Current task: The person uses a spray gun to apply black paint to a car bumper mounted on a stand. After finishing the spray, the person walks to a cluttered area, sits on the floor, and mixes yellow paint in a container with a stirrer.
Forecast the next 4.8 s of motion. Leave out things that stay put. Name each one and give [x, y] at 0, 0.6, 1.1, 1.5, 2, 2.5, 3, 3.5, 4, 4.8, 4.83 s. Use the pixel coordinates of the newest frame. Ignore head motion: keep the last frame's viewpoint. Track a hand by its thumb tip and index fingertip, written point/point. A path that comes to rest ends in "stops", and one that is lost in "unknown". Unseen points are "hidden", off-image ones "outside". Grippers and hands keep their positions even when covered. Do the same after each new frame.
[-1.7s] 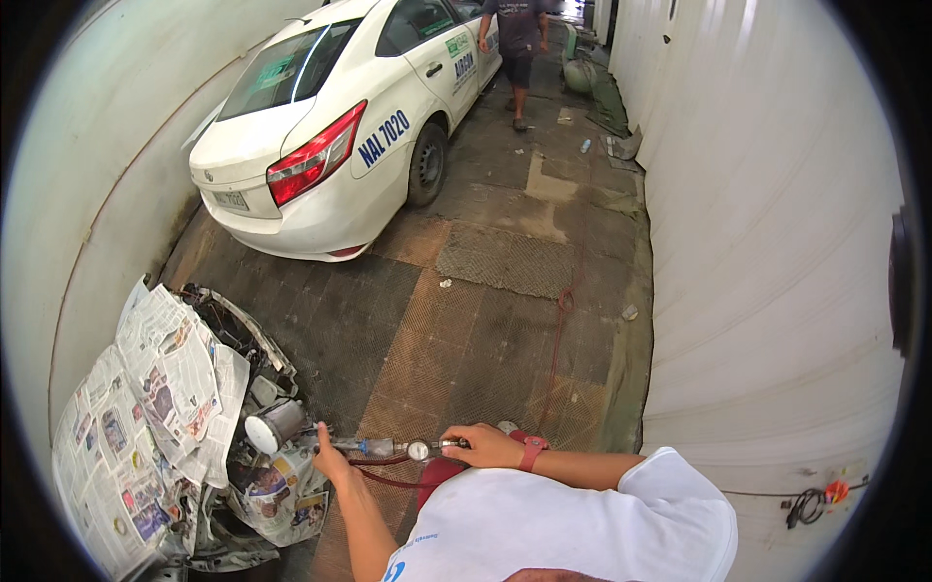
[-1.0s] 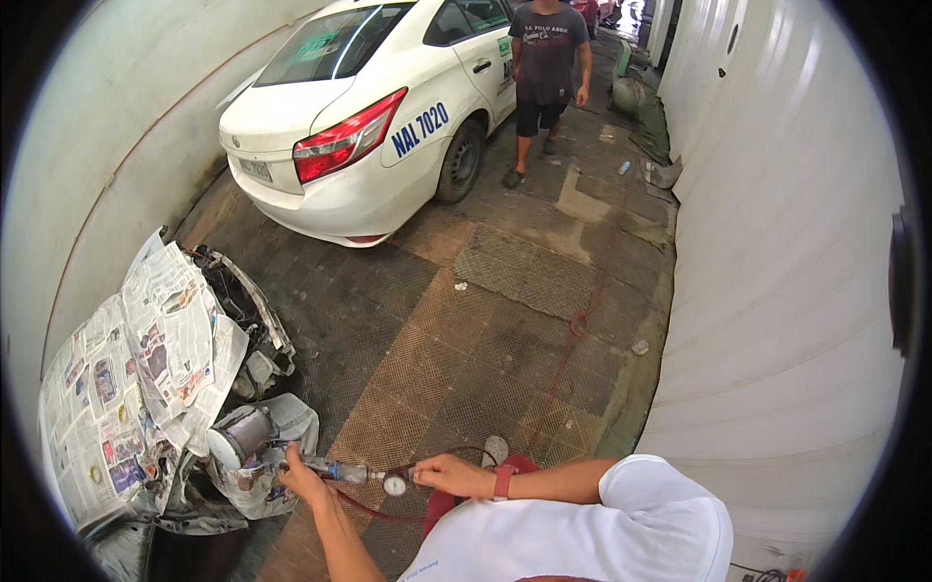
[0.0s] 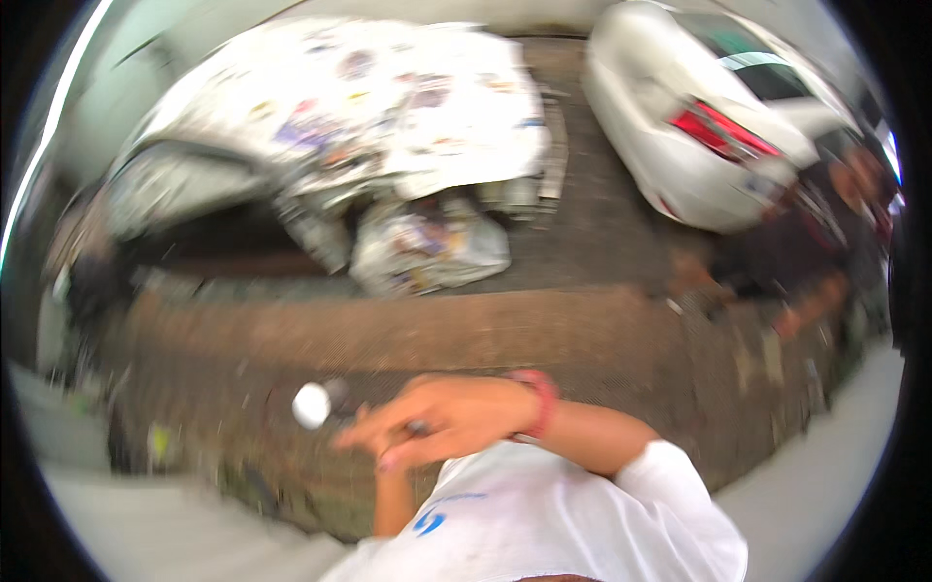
spray gun with metal cup and gauge: [347, 412] [334, 399] [364, 393] [438, 419] [500, 439] [545, 385] [599, 287] [539, 227] [519, 258] [551, 245] [550, 246]
red air hose: [484, 425] [413, 428] [439, 424] [499, 434] [559, 432] [594, 390] [628, 323] [627, 220] [599, 218] [565, 236] [564, 237]
left hand: [367, 402]/[372, 405] [345, 385]/[358, 396] [380, 378]/[393, 386] [446, 407]/[455, 417] [503, 418]/[518, 421] [550, 369]/[565, 371] [608, 283]/[617, 292] [547, 221]/[557, 228] [521, 254]/[538, 269] [548, 244]/[569, 248] [548, 246]/[570, 249]
right hand: [393, 461]/[337, 409] [484, 391]/[502, 370] [481, 419]/[480, 386] [559, 413]/[546, 388] [594, 397]/[584, 390] [604, 384]/[599, 389] [633, 326]/[630, 334] [636, 223]/[635, 227] [580, 193]/[583, 204] [549, 214]/[548, 223] [549, 214]/[547, 222]

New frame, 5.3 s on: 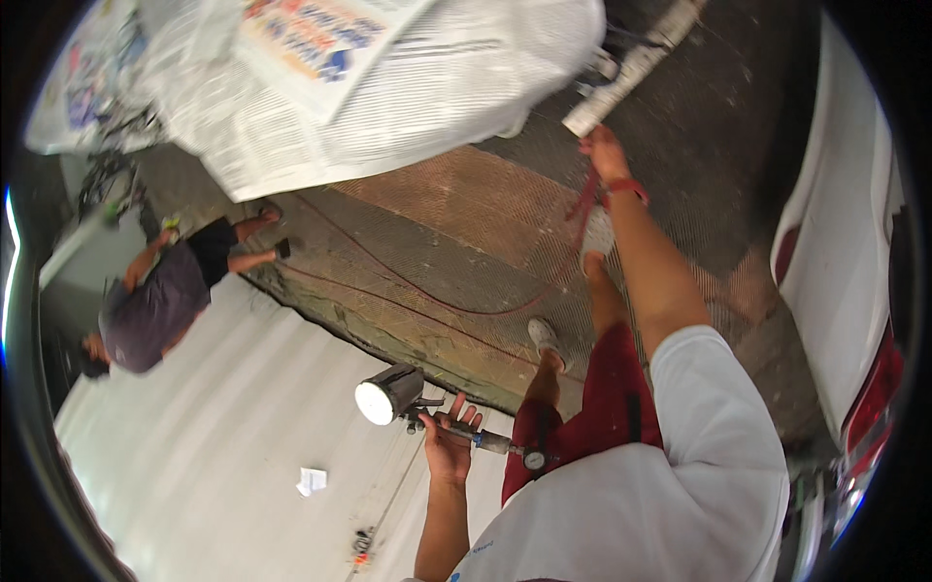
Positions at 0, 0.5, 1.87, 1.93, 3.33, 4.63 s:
spray gun with metal cup and gauge: [419, 413] [422, 417] [329, 358] [327, 356] [180, 242] [129, 177]
red air hose: [585, 201] [201, 263] [201, 263] [201, 263] hidden hidden
left hand: [417, 414]/[446, 428] [418, 409]/[441, 420] [324, 357]/[332, 355] [321, 354]/[329, 352] [178, 243]/[183, 242] [128, 174]/[131, 172]
right hand: [596, 124]/[586, 128] [632, 148]/[643, 150] [380, 274]/[411, 267] [359, 265]/[388, 258] [177, 153]/[188, 149] [116, 120]/[123, 114]

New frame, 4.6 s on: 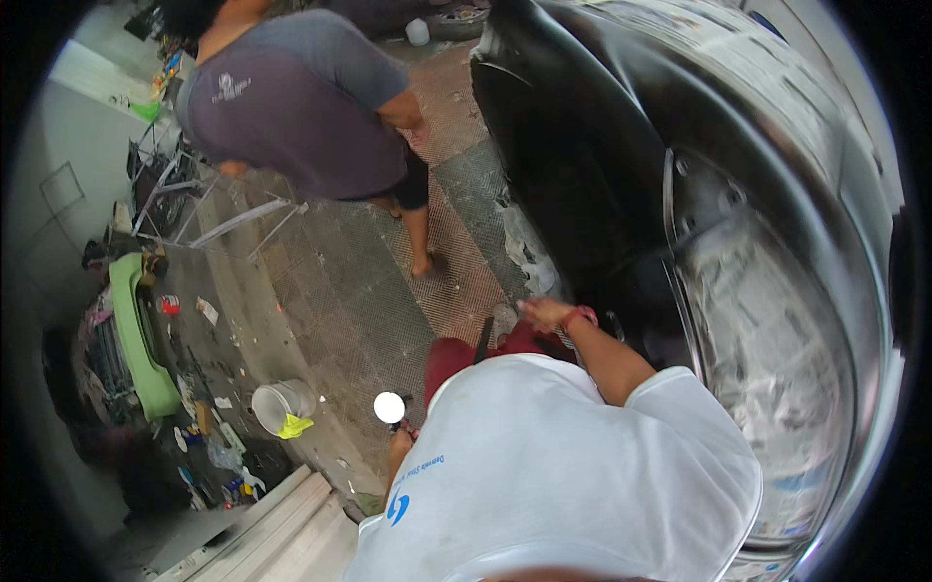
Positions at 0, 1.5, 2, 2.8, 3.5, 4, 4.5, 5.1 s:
spray gun with metal cup and gauge: [395, 419] [291, 142] [256, 100] [230, 66] [206, 49] [212, 33] [209, 18] outside
left hand: [405, 421]/[408, 419] [298, 137]/[301, 143] [260, 95]/[264, 100] [233, 61]/[236, 65] [208, 47]/[208, 50] [216, 29]/[217, 32] [210, 16]/[210, 19] outside/[221, 0]
right hand: [518, 308]/[527, 309] outside [354, 30]/[358, 32] outside [222, 1]/[225, 4] outside outside outside

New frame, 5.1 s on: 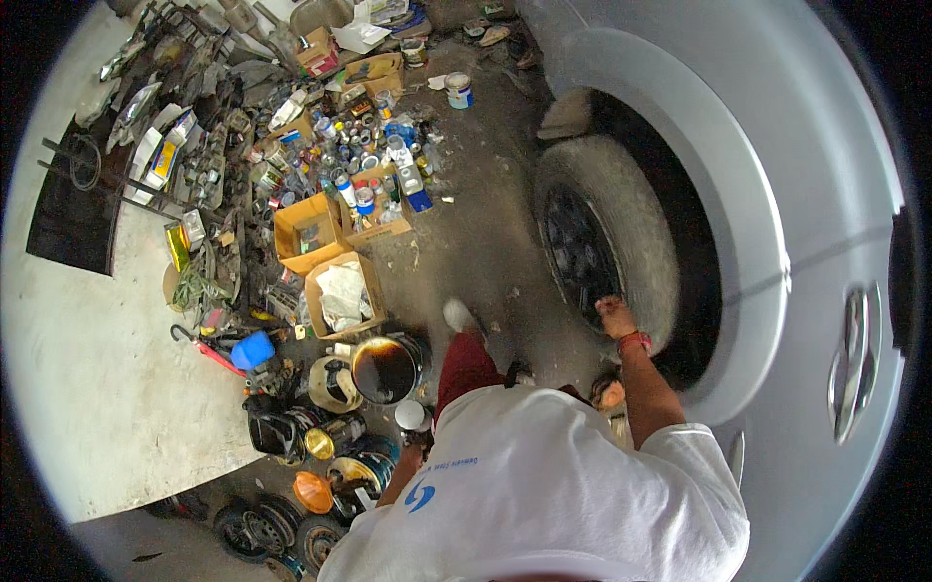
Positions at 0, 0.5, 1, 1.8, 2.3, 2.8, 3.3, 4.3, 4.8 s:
spray gun with metal cup and gauge: [415, 429] [362, 270] [377, 177] [375, 103] [408, 129] [377, 92] [438, 114] [455, 164] [442, 142]
left hand: [419, 436]/[421, 437] [369, 279]/[372, 283] [384, 182]/[382, 187] [376, 103]/[375, 113] [414, 132]/[418, 139] [382, 93]/[386, 104] [435, 110]/[444, 121] [452, 166]/[466, 172] [441, 144]/[454, 155]
right hand: [595, 305]/[600, 306] [520, 201]/[528, 204] [471, 85]/[479, 90] [504, 56]/[511, 62] [449, 20]/[453, 21] [434, 25]/[435, 29] [430, 45]/[424, 48] [416, 43]/[407, 47] [423, 43]/[414, 43]

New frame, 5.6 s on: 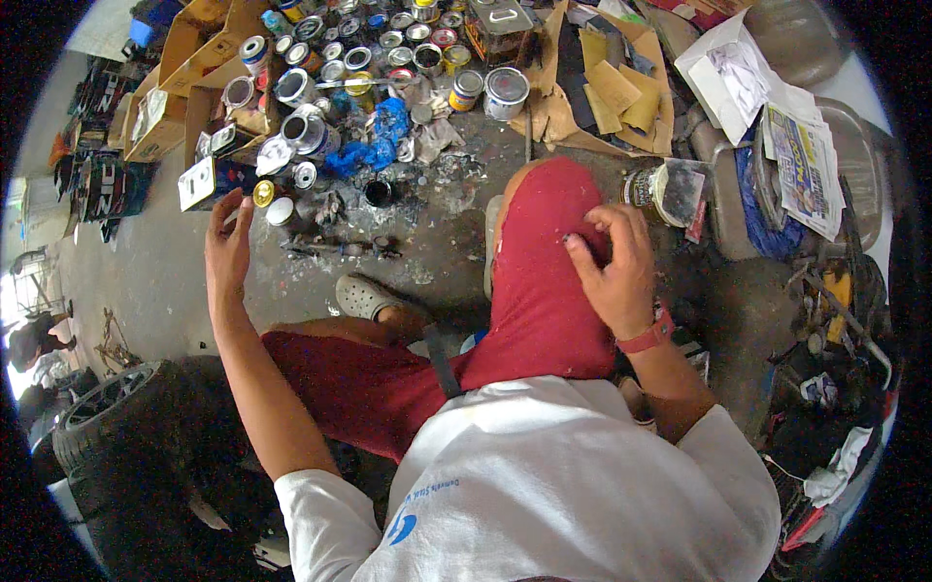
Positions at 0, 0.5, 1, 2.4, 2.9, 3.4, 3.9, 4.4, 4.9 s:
square plastic cover: [681, 192] [681, 192] [681, 192] [679, 190] [711, 194] [786, 166] [760, 153] hidden hidden
left hand: [247, 200]/[239, 192] [312, 428]/[337, 358] [516, 423]/[569, 359] [244, 294]/[245, 290] [242, 294]/[243, 290] [238, 304]/[239, 300] [243, 306]/[242, 301] [252, 302]/[248, 297] [262, 267]/[246, 249]
right hand: [571, 241]/[593, 220] [558, 249]/[571, 221] [573, 252]/[582, 228] [678, 194]/[706, 196] [709, 198]/[722, 212] [791, 186]/[799, 170] [737, 175]/[758, 160] [642, 193]/[671, 182] [650, 198]/[668, 144]

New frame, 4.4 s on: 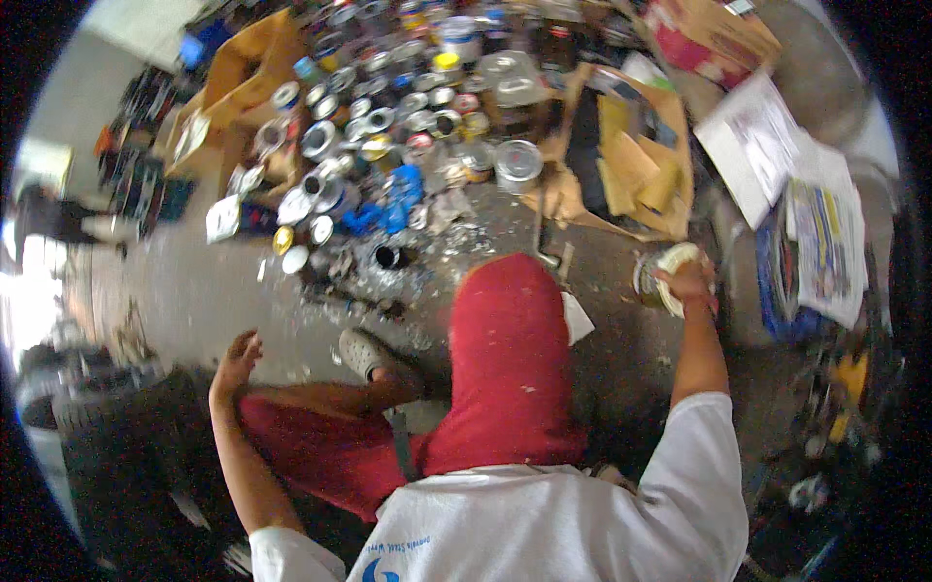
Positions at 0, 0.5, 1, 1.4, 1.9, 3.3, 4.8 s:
paint can with tape-lined rim: [667, 279] [681, 279] [505, 217] [446, 255] stops
wooden stirring stick: [565, 262] [565, 262] [565, 262] hidden hidden [478, 240] [473, 242]
left hand: [256, 340]/[255, 333] [259, 320]/[251, 299] [320, 265]/[306, 245] [312, 272]/[298, 254] [352, 290]/[342, 263] [418, 268]/[405, 241] [422, 277]/[409, 240]
right hand: [652, 276]/[685, 264] [656, 285]/[681, 227] [510, 235]/[479, 156] [430, 284]/[409, 225] [483, 243]/[487, 236] [477, 248]/[463, 245] [467, 251]/[461, 250]

